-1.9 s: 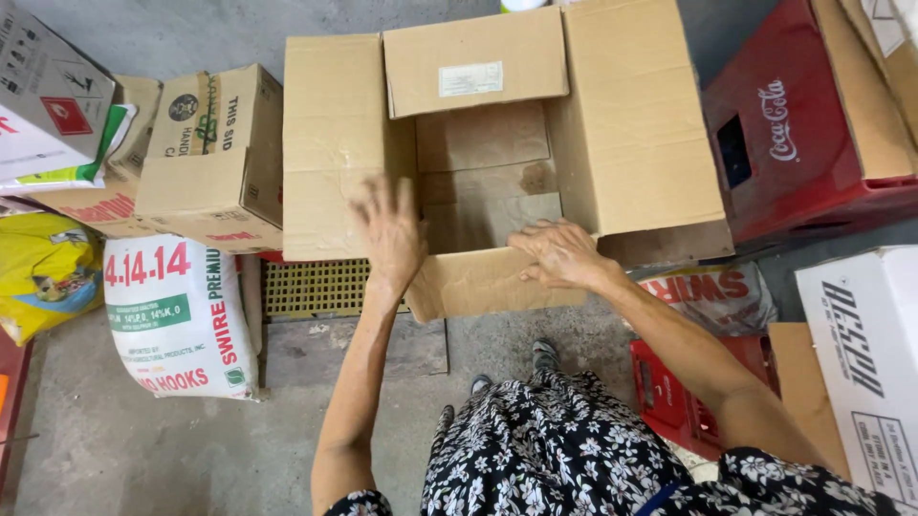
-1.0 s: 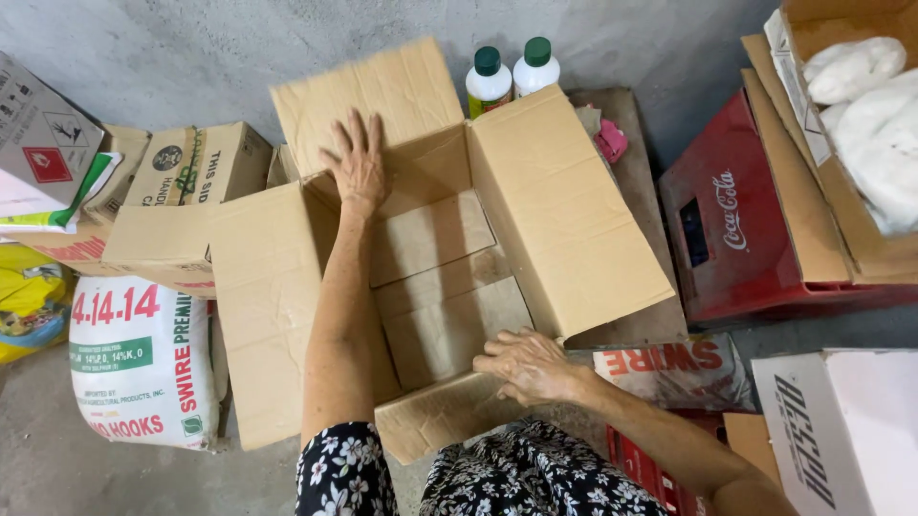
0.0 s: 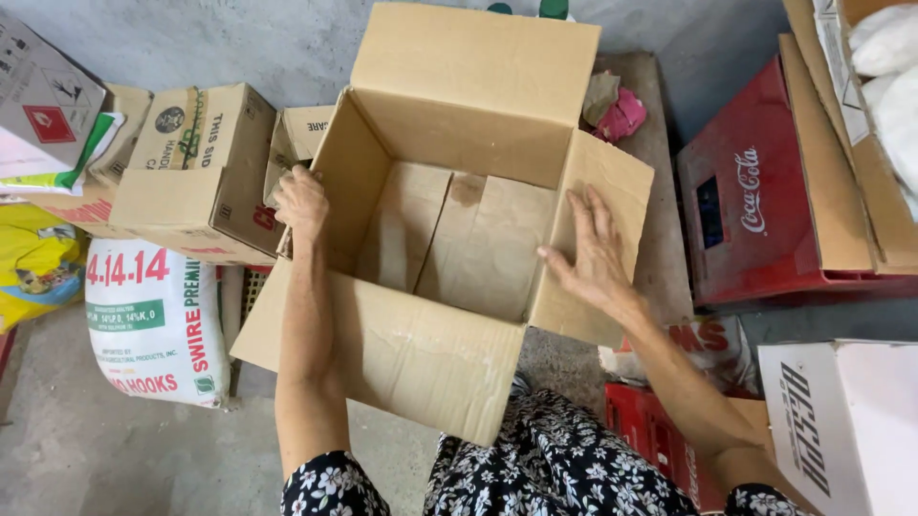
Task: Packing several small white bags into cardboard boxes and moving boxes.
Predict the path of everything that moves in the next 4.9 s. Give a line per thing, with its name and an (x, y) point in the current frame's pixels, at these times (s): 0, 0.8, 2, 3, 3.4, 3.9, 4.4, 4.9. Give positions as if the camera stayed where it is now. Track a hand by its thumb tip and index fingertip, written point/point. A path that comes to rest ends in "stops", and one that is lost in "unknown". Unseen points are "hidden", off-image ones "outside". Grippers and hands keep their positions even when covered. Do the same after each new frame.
large open cardboard box: (448, 222) (445, 206) (443, 193) (452, 212) stops
small white bag: hidden hidden hidden outside outside outside (786, 111) (447, 208)
small white bag: hidden hidden hidden hidden hidden hidden outside (700, 109)
left hand: (320, 171)/(304, 177) (454, 271)/(438, 230) (618, 302)/(600, 288) (878, 201)/(899, 172) outside (856, 71)/(876, 58) (701, 72)/(721, 62) (413, 174)/(425, 162)
right hand: (549, 253)/(569, 193) (570, 214)/(600, 162) (688, 229)/(690, 232) outside outside outside outside (754, 60)/(748, 37)

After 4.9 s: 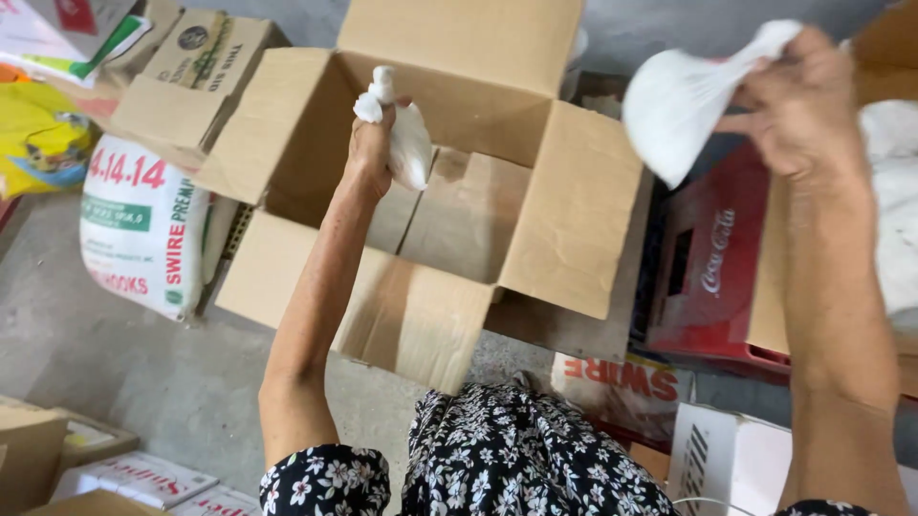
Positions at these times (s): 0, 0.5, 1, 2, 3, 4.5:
small white bag: (406, 143) (381, 187) (385, 154) (416, 160) stops
small white bag: (681, 107) (425, 169) (411, 163) (389, 154) stops
left hand: (389, 104)/(406, 96) (337, 152)/(350, 152) (362, 157)/(351, 134) (391, 175)/(370, 143) (857, 251)/(917, 235) outside
right hand: (744, 65)/(744, 38) (423, 132)/(426, 127) (379, 125)/(368, 154) (444, 132)/(464, 111) outside outside

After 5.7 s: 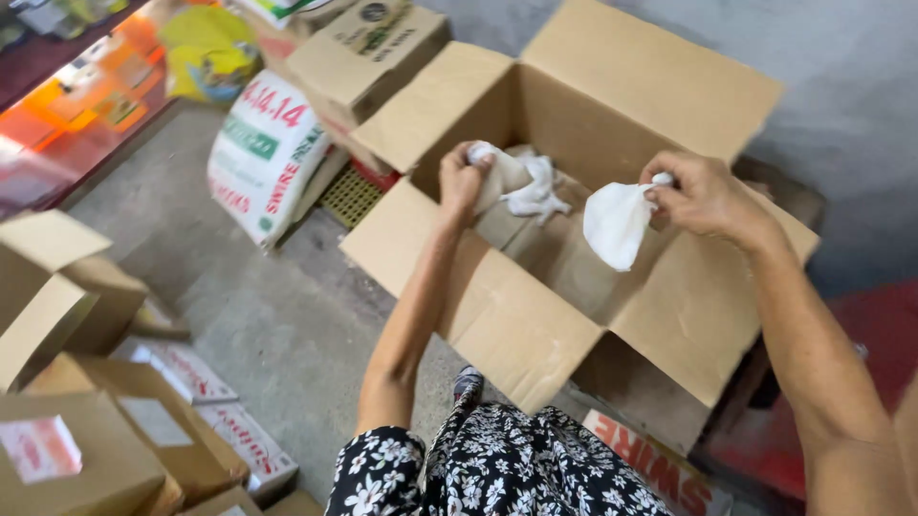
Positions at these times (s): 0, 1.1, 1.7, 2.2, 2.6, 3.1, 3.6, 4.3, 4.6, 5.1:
small white bag: (496, 175) (555, 192) (562, 194) stops
small white bag: (617, 222) (599, 181) (596, 209) stops
small white bag: hidden hidden hidden outside outside outside outside outside outside (742, 152)
left hand: (491, 153)/(489, 145) (549, 169)/(556, 159) (569, 175)/(573, 163) (784, 258)/(833, 256) outside outside outside outside outside (729, 107)/(730, 117)
right hand: (652, 189)/(648, 183) (598, 164)/(599, 166) (645, 162)/(659, 144) outside outside outside outside outside outside outside

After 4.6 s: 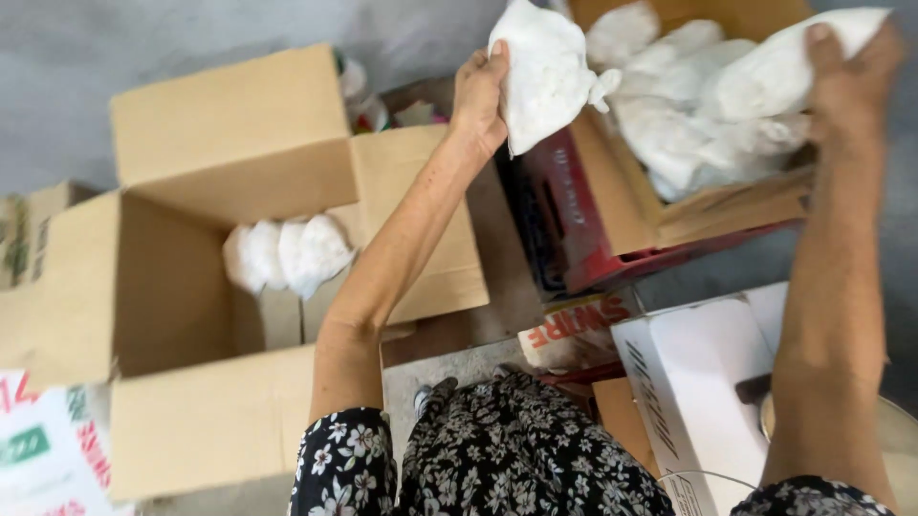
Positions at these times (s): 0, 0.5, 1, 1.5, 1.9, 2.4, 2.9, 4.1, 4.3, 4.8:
small white bag: (545, 75) (247, 195) (205, 278) (222, 275) (299, 237) (323, 248) stops
small white bag: (789, 64) (484, 104) (271, 229) (292, 254) stops
small white bag: hidden hidden hidden hidden hidden hidden (668, 106) (720, 57) (653, 50) (487, 62)
left hand: (499, 44)/(511, 51) (203, 178)/(219, 177) (169, 279)/(180, 271) (199, 264)/(202, 257) (273, 222)/(282, 223) (268, 179)/(223, 156) (470, 158)/(470, 120) (687, 76)/(667, 56) (639, 69)/(633, 55) (467, 63)/(489, 57)
right hand: (819, 44)/(872, 12) (491, 41)/(495, 17) (236, 211)/(240, 191) (269, 210)/(266, 195) (247, 184)/(235, 170) (385, 156)/(377, 132) (695, 91)/(716, 89) (761, 30)/(763, 28) (693, 17)/(693, 18) (610, 136)/(627, 115)

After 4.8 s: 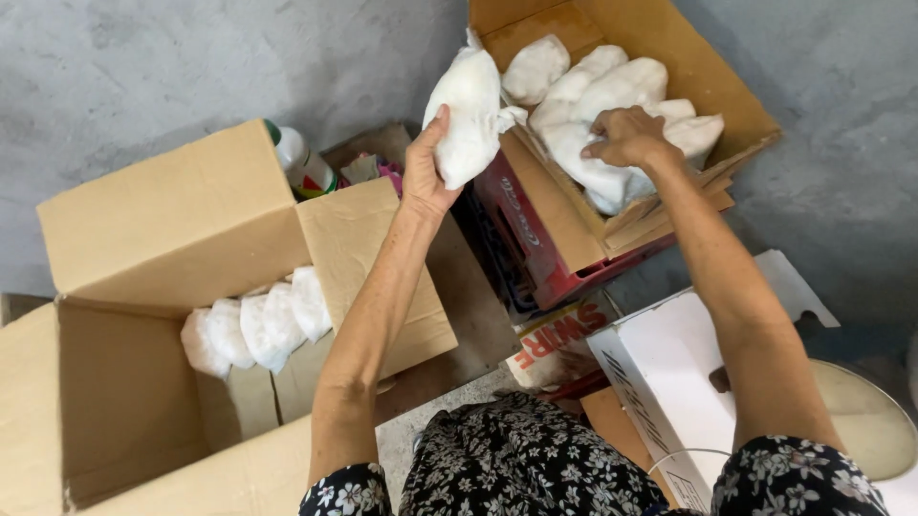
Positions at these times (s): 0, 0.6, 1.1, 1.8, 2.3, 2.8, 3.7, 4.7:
small white bag: (466, 115) (296, 192) (171, 313) (151, 359) (245, 367) (241, 381) (268, 395) (268, 395)
small white bag: (610, 151) (588, 90) (307, 274) (230, 415) stops
small white bag: hidden hidden hidden hidden hidden hidden (584, 143) (664, 74)
left hand: (443, 110)/(462, 101) (244, 209)/(271, 187) (103, 349)/(126, 320) (83, 398)/(98, 374) (186, 376)/(170, 378) (164, 383)/(128, 392) (355, 289)/(340, 247) (613, 121)/(617, 104)
right hand: (584, 155)/(597, 134) (607, 66)/(612, 56) (287, 252)/(293, 238) (177, 351)/(183, 354) (200, 365)/(204, 362) (191, 365)/(205, 333) (391, 253)/(383, 225) (691, 56)/(698, 60)

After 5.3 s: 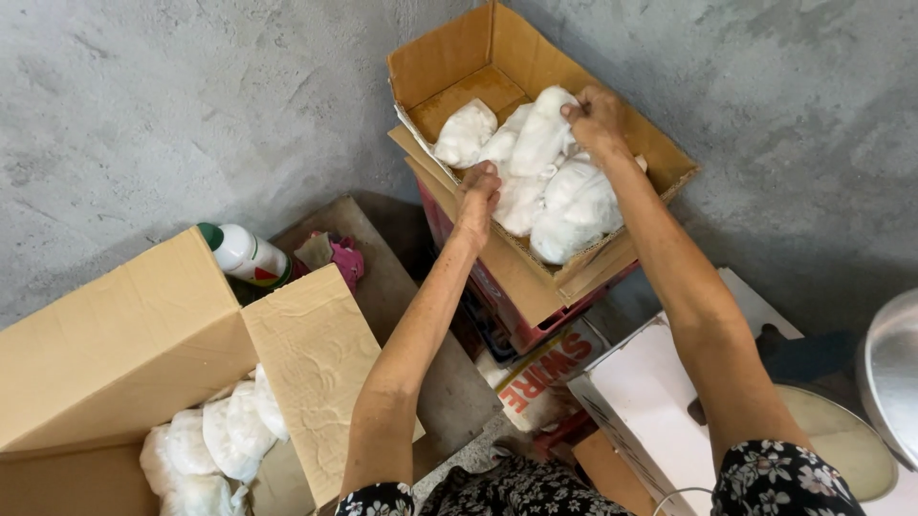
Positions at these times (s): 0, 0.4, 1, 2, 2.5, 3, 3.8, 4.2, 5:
small white bag: (542, 132) (500, 167) (413, 224) (348, 298) (224, 380) outside outside outside outside
small white bag: (505, 140) (514, 140) (528, 138) (505, 153) (440, 144) (214, 369) outside hidden hidden
left hand: (493, 167)/(488, 162) (470, 160)/(491, 152) (407, 206)/(411, 197) (340, 263)/(360, 247) (225, 334)/(254, 304) outside outside outside/(152, 504) (161, 479)/(122, 456)
right hand: (564, 108)/(570, 110) (506, 116)/(511, 116) (543, 192)/(536, 162) (514, 125)/(517, 121) (448, 114)/(440, 111) (160, 338)/(162, 334) outside/(146, 496) outside/(169, 508) (157, 506)/(155, 485)

